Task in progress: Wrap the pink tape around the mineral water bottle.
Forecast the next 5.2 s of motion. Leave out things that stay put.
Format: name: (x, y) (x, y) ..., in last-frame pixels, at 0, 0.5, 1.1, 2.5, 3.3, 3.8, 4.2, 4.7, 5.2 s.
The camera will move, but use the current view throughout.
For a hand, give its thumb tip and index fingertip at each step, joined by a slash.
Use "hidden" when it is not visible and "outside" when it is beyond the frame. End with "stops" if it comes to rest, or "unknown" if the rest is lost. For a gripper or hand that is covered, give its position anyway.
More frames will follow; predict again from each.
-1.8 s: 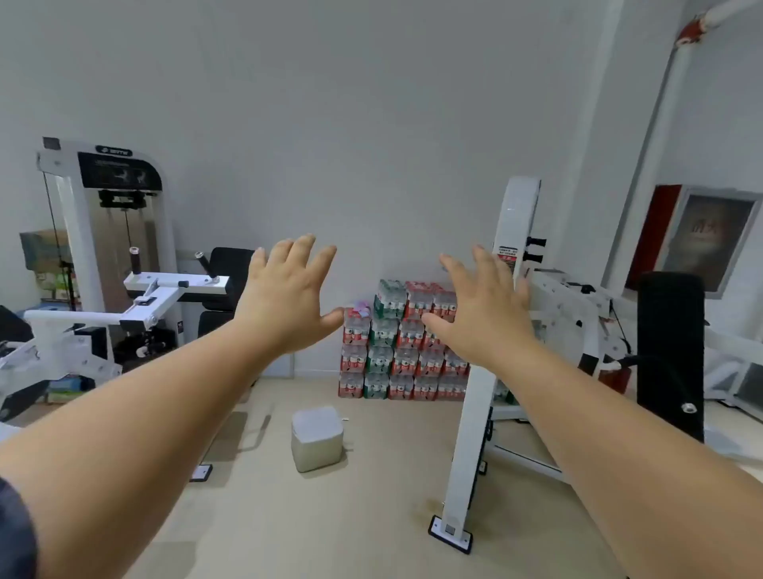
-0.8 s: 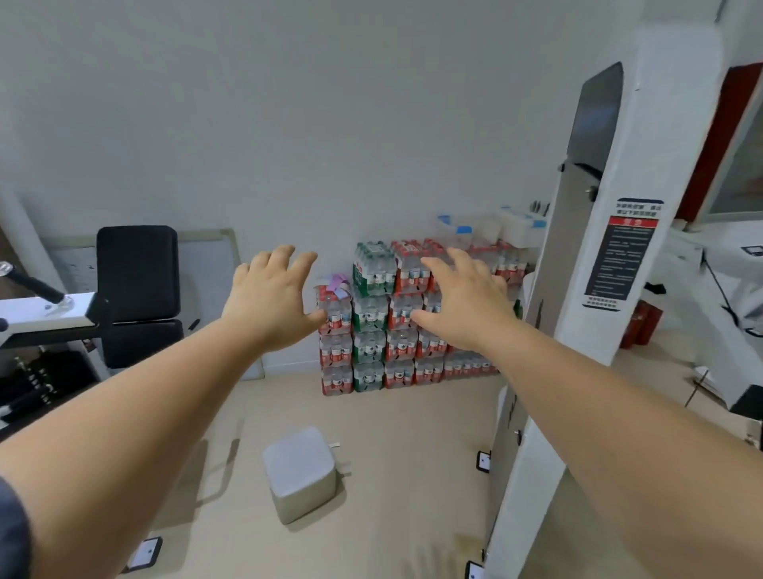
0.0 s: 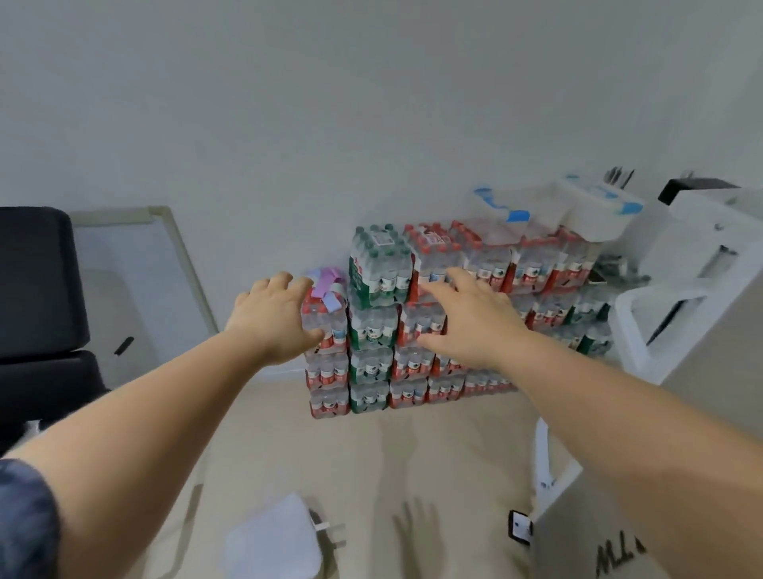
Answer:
pink elastic band: (324, 283) (324, 283) (324, 283) (327, 279) (318, 225) (388, 216) (454, 222) (445, 242) (445, 241)
left hand: (327, 327)/(310, 280) (335, 266)/(324, 244) (326, 261)/(315, 252) (313, 293)/(317, 295) (323, 207)/(322, 210) (394, 201)/(392, 200) (442, 205)/(442, 203) (439, 225)/(439, 224) (433, 220)/(433, 220)
right hand: (416, 333)/(424, 281) (398, 271)/(403, 252) (349, 263)/(349, 254) (319, 292)/(325, 293) (327, 214)/(326, 213) (399, 205)/(404, 199) (452, 208)/(456, 204) (453, 230)/(445, 225) (445, 224)/(440, 224)

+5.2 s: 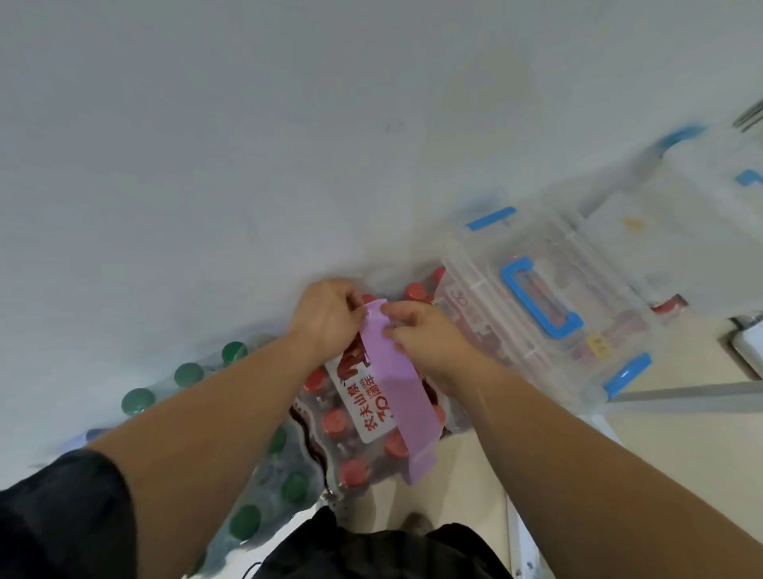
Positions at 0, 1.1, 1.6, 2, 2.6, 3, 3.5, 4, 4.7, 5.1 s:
pink elastic band: (402, 384) (396, 366) stops
off-white elastic band: (107, 478) (107, 478) (107, 478) (85, 475) (82, 479) (33, 500) (16, 507) (268, 523) (366, 447) (361, 393)
left hand: (360, 310)/(362, 315) (93, 536)/(65, 547) outside (31, 511)/(42, 480) (20, 494)/(30, 472) outside outside (226, 471)/(229, 460) (338, 389)/(340, 390) (316, 322)/(323, 321)
right hand: (395, 333)/(380, 316) (145, 487)/(136, 460) (50, 545)/(74, 503) (73, 502)/(92, 477) (77, 510)/(93, 486) (20, 527)/(36, 523) outside/(4, 492) (292, 506)/(290, 485) (376, 410)/(379, 407) (358, 341)/(355, 338)

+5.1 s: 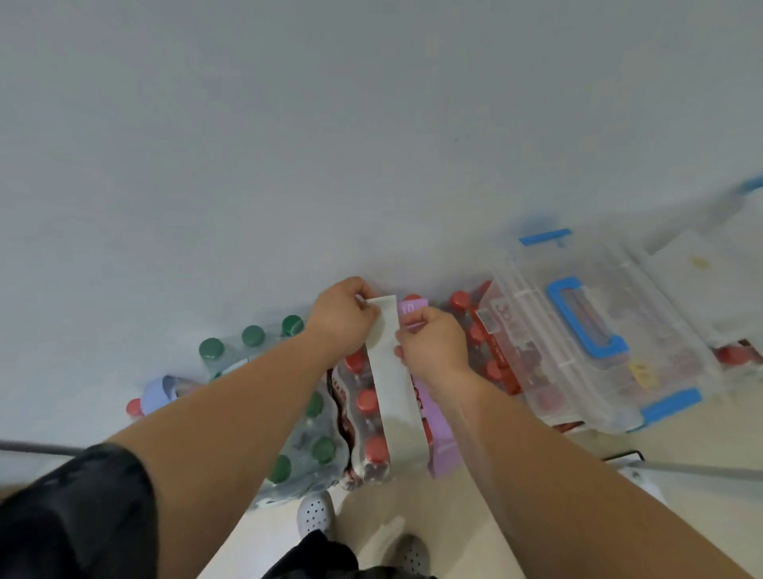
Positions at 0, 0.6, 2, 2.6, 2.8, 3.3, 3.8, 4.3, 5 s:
lavender-blue elastic band: (159, 396) (159, 396) (162, 445) (138, 450) (118, 449) (106, 454) (220, 542) (281, 447) (290, 408)
left hand: (365, 308)/(371, 308) (314, 361)/(308, 337) (121, 457)/(148, 412) (120, 436)/(141, 414) (99, 438)/(113, 435) (82, 427)/(102, 417) (187, 465)/(209, 438) (245, 383)/(260, 368) (257, 334)/(267, 309)
right hand: (399, 332)/(397, 328) (378, 356)/(375, 348) (160, 436)/(164, 425) (129, 417)/(115, 420) (129, 428)/(117, 422) (115, 469)/(116, 453) (232, 524)/(231, 520) (294, 433)/(293, 402) (293, 381)/(300, 352)

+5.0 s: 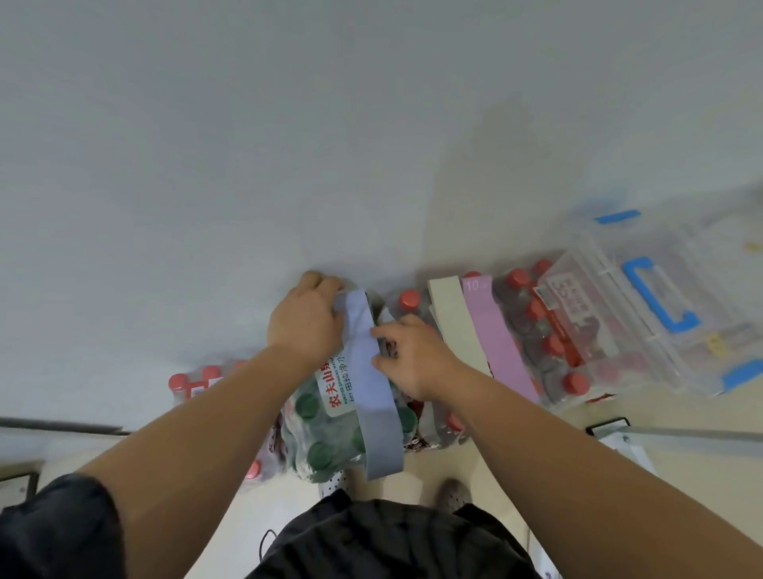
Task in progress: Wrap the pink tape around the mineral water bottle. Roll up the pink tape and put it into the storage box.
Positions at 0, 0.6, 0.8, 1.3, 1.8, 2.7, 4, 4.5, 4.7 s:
pink elastic band: (496, 340) (496, 340) (494, 356) (526, 370) (635, 471) outside outside outside outside
lavender-blue elastic band: (371, 382) (364, 362) stops
left hand: (331, 309)/(337, 285) (457, 303)/(450, 287) (457, 323)/(443, 304) (495, 297)/(480, 277) (624, 409)/(635, 431) outside outside outside outside
right hand: (375, 356)/(373, 327) (488, 285)/(483, 262) (479, 284)/(472, 281) (504, 294)/(493, 293) (651, 429)/(646, 431) outside outside outside outside

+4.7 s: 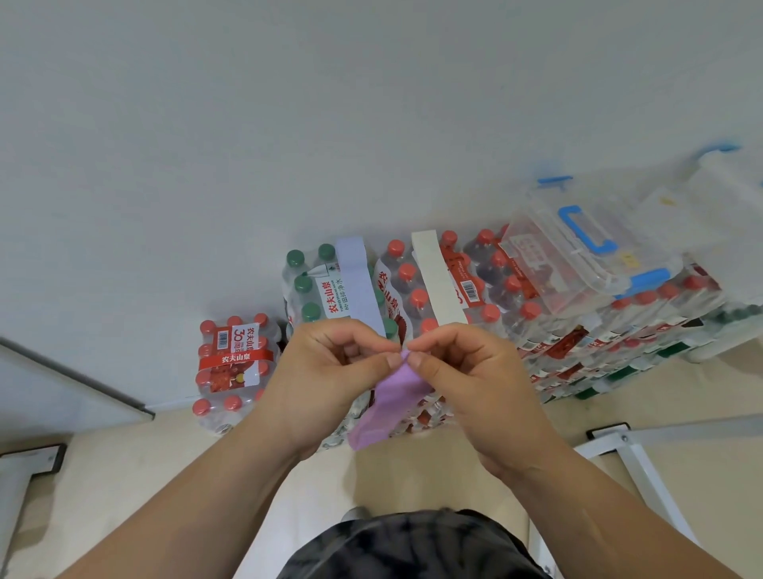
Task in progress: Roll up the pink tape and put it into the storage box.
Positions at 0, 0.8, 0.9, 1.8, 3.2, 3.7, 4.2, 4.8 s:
pink elastic band: (392, 400) (387, 398) (389, 399) (397, 399) (384, 406) (376, 388) (389, 391) (497, 345)
left hand: (397, 358)/(401, 353) (385, 354)/(393, 345) (389, 358)/(394, 348) (390, 357)/(393, 347) (377, 359)/(385, 344) (380, 353)/(384, 340) (388, 355)/(395, 335) (475, 311)/(479, 286)
right hand: (406, 356)/(403, 350) (400, 353)/(395, 351) (403, 352)/(402, 340) (398, 354)/(398, 353) (394, 359)/(394, 347) (390, 357)/(391, 343) (406, 350)/(408, 339) (500, 303)/(501, 297)

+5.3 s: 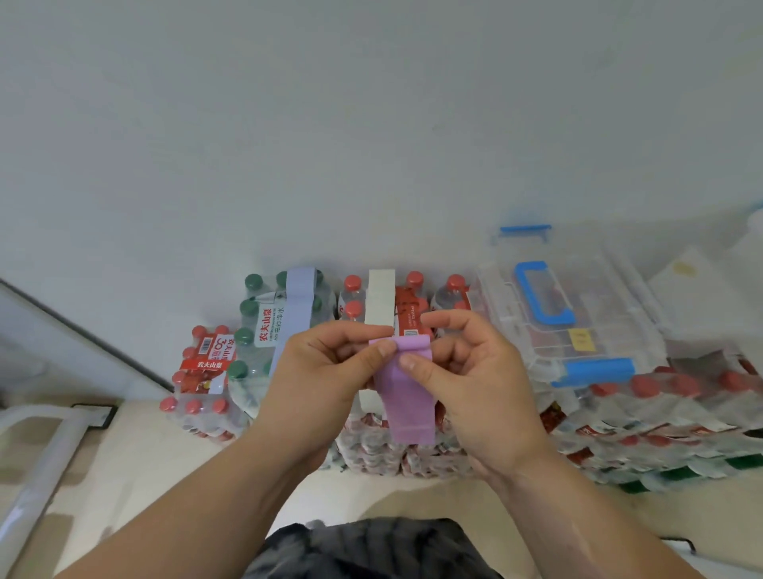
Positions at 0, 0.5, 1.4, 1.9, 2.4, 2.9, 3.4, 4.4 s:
pink elastic band: (407, 390) (429, 372) (433, 370) (426, 370) (425, 362) (434, 363) (436, 368) (444, 360)
left hand: (388, 347)/(392, 335) (416, 346)/(423, 329) (426, 336)/(429, 317) (418, 337)/(422, 321) (410, 317)/(421, 318) (423, 322)/(431, 310) (424, 322)/(424, 315) (429, 323)/(439, 303)
right hand: (401, 355)/(420, 318) (434, 335)/(448, 322) (438, 318)/(445, 314) (436, 324)/(442, 325) (422, 340)/(438, 306) (437, 328)/(452, 302) (430, 333)/(451, 301) (451, 313)/(459, 307)

